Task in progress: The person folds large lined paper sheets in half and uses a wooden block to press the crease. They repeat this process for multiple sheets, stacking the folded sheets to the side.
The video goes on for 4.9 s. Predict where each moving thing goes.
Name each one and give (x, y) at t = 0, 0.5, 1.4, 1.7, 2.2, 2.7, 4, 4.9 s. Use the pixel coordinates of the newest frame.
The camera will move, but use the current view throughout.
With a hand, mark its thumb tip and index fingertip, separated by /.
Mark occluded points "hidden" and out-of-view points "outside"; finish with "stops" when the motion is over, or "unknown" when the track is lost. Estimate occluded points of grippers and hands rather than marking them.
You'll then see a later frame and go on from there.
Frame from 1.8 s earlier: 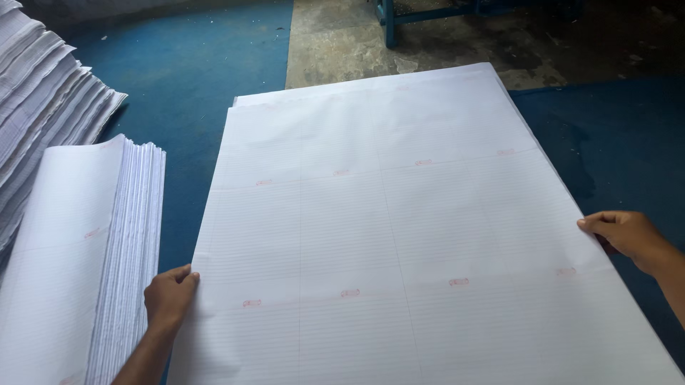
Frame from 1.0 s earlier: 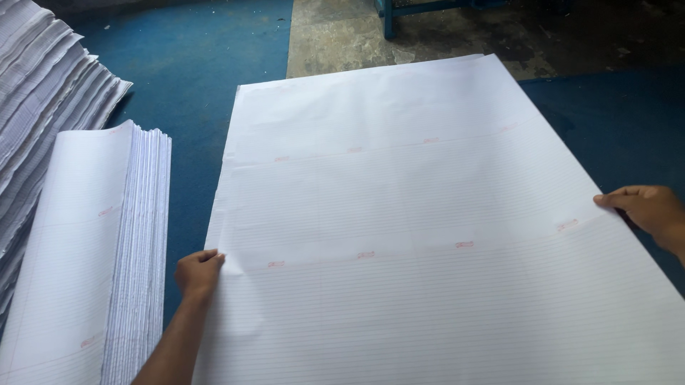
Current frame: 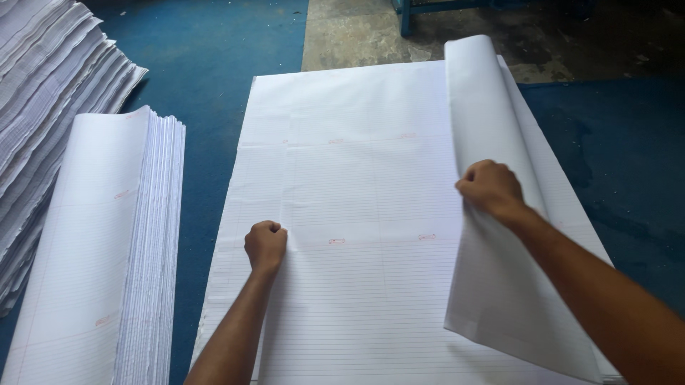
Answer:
bunch of large lined paper sheets: (423, 219) (430, 220) (420, 218) (411, 220) (407, 220) (402, 217) (383, 218) (384, 218)
left hand: (283, 230)/(280, 229) (288, 232)/(281, 228) (317, 219)/(309, 212) (337, 214)/(324, 218) (327, 218)/(316, 218) (315, 218)/(312, 220) (296, 218)/(293, 218) (298, 220)/(294, 221)
right hand: (461, 188)/(467, 190) (408, 218)/(411, 222) (345, 232)/(347, 239) (333, 229)/(336, 237) (360, 219)/(367, 212) (451, 199)/(468, 172) (442, 199)/(457, 171) (449, 188)/(460, 170)

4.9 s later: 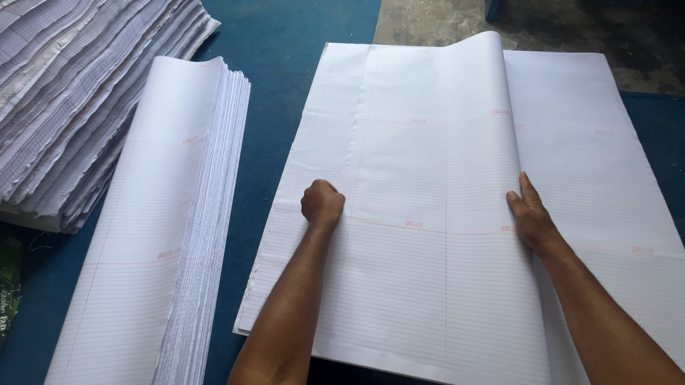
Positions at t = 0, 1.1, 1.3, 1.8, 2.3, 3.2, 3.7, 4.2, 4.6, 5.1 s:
dark wooden block: hidden hidden hidden hidden hidden hidden hidden outside outside (595, 219)
left hand: (341, 197)/(337, 198) (333, 198)/(334, 197) (335, 201)/(335, 201) (346, 190)/(347, 188) (386, 218)/(371, 167) (381, 216)/(382, 167) (380, 216)/(381, 168) (382, 215)/(382, 168) (382, 216)/(384, 169) (400, 210)/(383, 173)
right hand: (509, 193)/(523, 175) (502, 197)/(523, 176) (502, 200)/(523, 178) (498, 204)/(504, 181) (497, 202)/(499, 183) (673, 269)/(661, 257) (657, 314)/(662, 300) (661, 294)/(657, 313) outside (580, 203)/(579, 196)

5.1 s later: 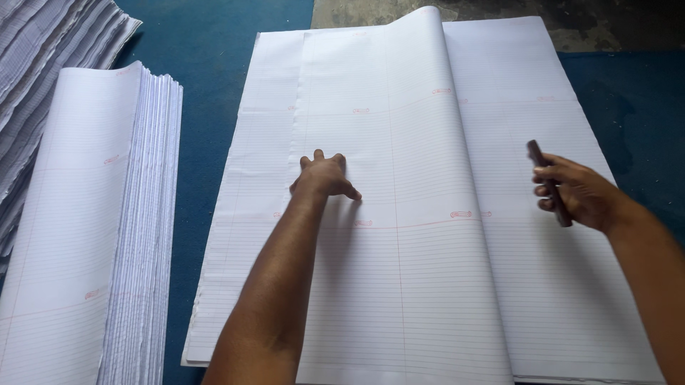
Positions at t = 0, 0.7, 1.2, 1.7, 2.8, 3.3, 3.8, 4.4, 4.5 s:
dark wooden block: (549, 184) (520, 201) (534, 201) (527, 202) (464, 172) (464, 171) (471, 179) (474, 141) (471, 133)
left hand: (361, 200)/(341, 164) (363, 200)/(347, 157) (372, 199)/(353, 159) (366, 201)/(348, 159) (371, 190)/(346, 146) stops
right hand: (533, 170)/(533, 162) (520, 184)/(510, 198) (530, 182)/(522, 199) (521, 183)/(514, 199) (455, 170)/(450, 155) (448, 172)/(439, 160) (457, 190)/(451, 172) (461, 149)/(455, 133) (457, 142)/(452, 125)

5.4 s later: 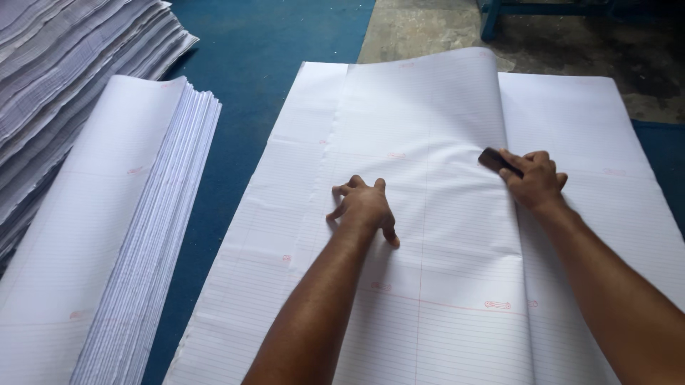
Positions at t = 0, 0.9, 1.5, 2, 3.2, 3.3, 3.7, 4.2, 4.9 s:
dark wooden block: (516, 174) (527, 216) (527, 166) (522, 156) (523, 117) (523, 114) (522, 106) (520, 112) (514, 151)
left hand: (398, 242)/(381, 185) (396, 244)/(379, 186) (399, 256)/(382, 185) (394, 270)/(382, 198) (396, 297)/(383, 215) (398, 296)/(383, 214) (394, 297)/(380, 217) (396, 295)/(383, 217) (395, 274)/(383, 197)
right hand: (497, 171)/(498, 149) (522, 223)/(511, 202) (515, 170)/(512, 147) (513, 160)/(507, 141) (513, 119)/(520, 97) (512, 116)/(519, 93) (512, 107)/(520, 88) (511, 116)/(517, 93) (507, 156)/(502, 135)

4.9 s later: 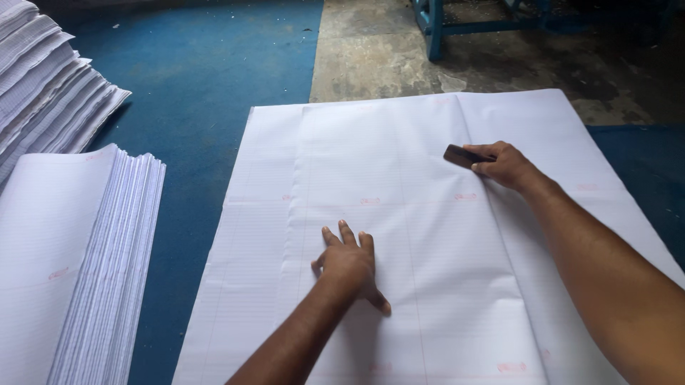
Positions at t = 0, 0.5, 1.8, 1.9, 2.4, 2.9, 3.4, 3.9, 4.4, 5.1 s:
bunch of large lined paper sheets: (399, 283) (391, 286) (381, 285) (380, 286) (383, 282) (382, 278) (387, 273) (383, 262) (381, 256) (383, 255)
dark wooden block: (478, 163) (482, 200) (503, 304) (504, 311) (506, 312) (502, 300) (506, 308) (516, 354) outside outside
left hand: (388, 317)/(359, 232) (380, 291)/(353, 222) (370, 267)/(340, 227) (371, 265)/(339, 224) (368, 266)/(340, 253) (351, 325)/(330, 290) (343, 356)/(329, 309) (343, 345)/(329, 299) (341, 339)/(327, 292) (342, 335)/(326, 289)
right hand: (473, 169)/(464, 149) (473, 207)/(464, 186) (494, 309)/(470, 283) (496, 315)/(472, 290) (496, 315)/(473, 289) (492, 303)/(471, 280) (494, 311)/(480, 283) (505, 355)/(485, 325) outside/(490, 360) outside

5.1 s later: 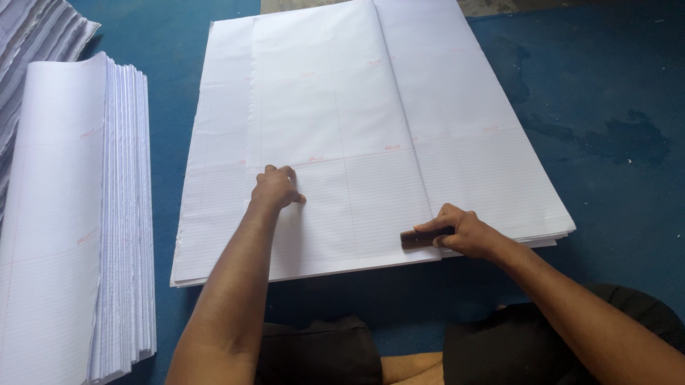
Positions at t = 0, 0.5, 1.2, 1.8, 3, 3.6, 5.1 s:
bunch of large lined paper sheets: (332, 142) (330, 141) (330, 142) (332, 144) (334, 150) (338, 155) (356, 149)
dark wooden block: (437, 236) (435, 249) (431, 224) (426, 184) (477, 161) (489, 168) (489, 168)
left hand: (306, 203)/(292, 175) (304, 203)/(290, 175) (302, 202)/(290, 175) (304, 204)/(291, 177) (289, 189)/(279, 182) (251, 180)/(245, 174) (300, 168)/(301, 162)
right hand: (434, 245)/(417, 230) (435, 257)/(415, 246) (431, 229)/(415, 212) (420, 191)/(417, 170) (473, 163)/(477, 142) (406, 145)/(422, 130) (383, 151)/(375, 127)

